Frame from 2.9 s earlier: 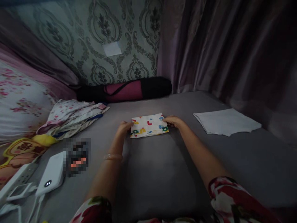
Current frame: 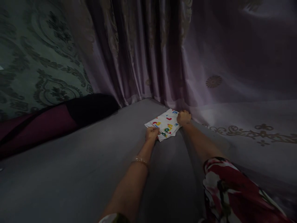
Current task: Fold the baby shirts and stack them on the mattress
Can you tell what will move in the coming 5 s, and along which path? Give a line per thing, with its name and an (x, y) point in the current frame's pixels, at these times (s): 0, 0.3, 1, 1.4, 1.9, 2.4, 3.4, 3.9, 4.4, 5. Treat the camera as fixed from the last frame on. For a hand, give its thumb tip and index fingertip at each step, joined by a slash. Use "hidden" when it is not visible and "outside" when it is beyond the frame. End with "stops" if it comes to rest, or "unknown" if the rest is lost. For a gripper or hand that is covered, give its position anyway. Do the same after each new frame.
right hand: (180, 114)/(180, 113) (170, 114)/(171, 112) (164, 116)/(168, 113) (156, 120)/(159, 116) (155, 123)/(156, 119) (148, 125)/(149, 120) (67, 195)/(69, 181) stops

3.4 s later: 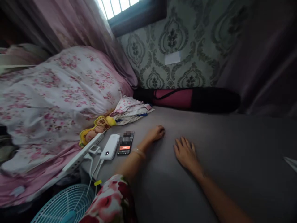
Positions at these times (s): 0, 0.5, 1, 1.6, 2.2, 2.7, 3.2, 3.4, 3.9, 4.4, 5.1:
pink heart-print long-sleeve baby shirt: (129, 104) (129, 104) (128, 104) (142, 98) (185, 122) (193, 124) (215, 155) (214, 156) (215, 155) (218, 154) (212, 151)
left hand: (165, 131)/(165, 131) (122, 109)/(121, 109) (118, 112)/(115, 111) (140, 87)/(141, 89) (196, 104)/(193, 104) (190, 100)/(189, 100) (214, 138)/(209, 137) (215, 137)/(212, 139) (208, 138)/(205, 136) (205, 151)/(199, 143) (195, 137)/(196, 137)
right hand: (176, 146)/(177, 140) (176, 146)/(176, 139) (175, 146)/(176, 139) (176, 146)/(176, 140) (201, 130)/(204, 116) (237, 123)/(229, 123) unknown

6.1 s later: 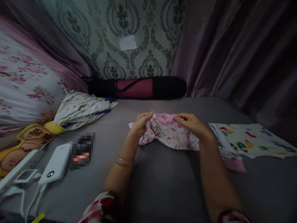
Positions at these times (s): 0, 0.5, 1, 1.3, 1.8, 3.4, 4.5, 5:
pink heart-print long-sleeve baby shirt: (167, 132) (168, 133) (167, 132) (163, 128) (166, 98) (147, 94) (162, 101) (185, 102)
left hand: (156, 113)/(152, 117) (161, 118)/(161, 123) (153, 117)/(149, 119) (140, 113)/(139, 113) (102, 52)/(112, 57) unknown
right hand: (175, 118)/(174, 121) (169, 118)/(174, 124) (176, 123)/(174, 121) (173, 112)/(174, 113) unknown

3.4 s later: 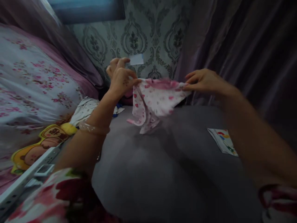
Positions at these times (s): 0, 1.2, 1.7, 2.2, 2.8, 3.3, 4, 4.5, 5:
pink heart-print long-sleeve baby shirt: (155, 101) (171, 106) (190, 108) (186, 172) (157, 159) (157, 143) (156, 142) (161, 140) (159, 139)
right hand: (184, 81)/(183, 85) (187, 78)/(188, 82) (214, 55)/(211, 58) (259, 96)/(242, 94) (172, 126)/(174, 129) (170, 119)/(172, 119) (163, 117)/(164, 117) (194, 137)/(197, 140) (198, 141)/(196, 136)

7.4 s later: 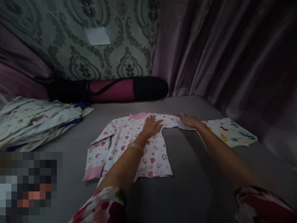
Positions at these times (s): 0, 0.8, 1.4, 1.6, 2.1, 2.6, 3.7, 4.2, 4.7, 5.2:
left hand: (162, 126)/(163, 121) (165, 124)/(161, 116) (167, 124)/(161, 115) (160, 122)/(157, 115) (93, 148)/(87, 151) (82, 139)/(84, 138) (68, 132)/(63, 133) (58, 127)/(56, 129) (80, 131)/(72, 127) (173, 176)/(166, 172)

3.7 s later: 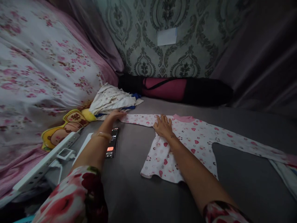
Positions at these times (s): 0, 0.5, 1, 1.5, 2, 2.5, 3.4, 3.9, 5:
left hand: (127, 115)/(124, 115) (122, 109)/(120, 110) (138, 117)/(133, 112) (232, 212)/(218, 199) (226, 206)/(220, 200) (239, 217)/(233, 211) outside/(251, 215) (148, 159)/(146, 158) (149, 169)/(148, 160)
right hand: (156, 123)/(158, 116) (153, 122)/(157, 116) (176, 121)/(171, 122) (225, 149)/(222, 152) (217, 143)/(211, 140) (221, 141)/(213, 140) (223, 145)/(214, 139) (201, 167)/(200, 152) (155, 146)/(158, 134)

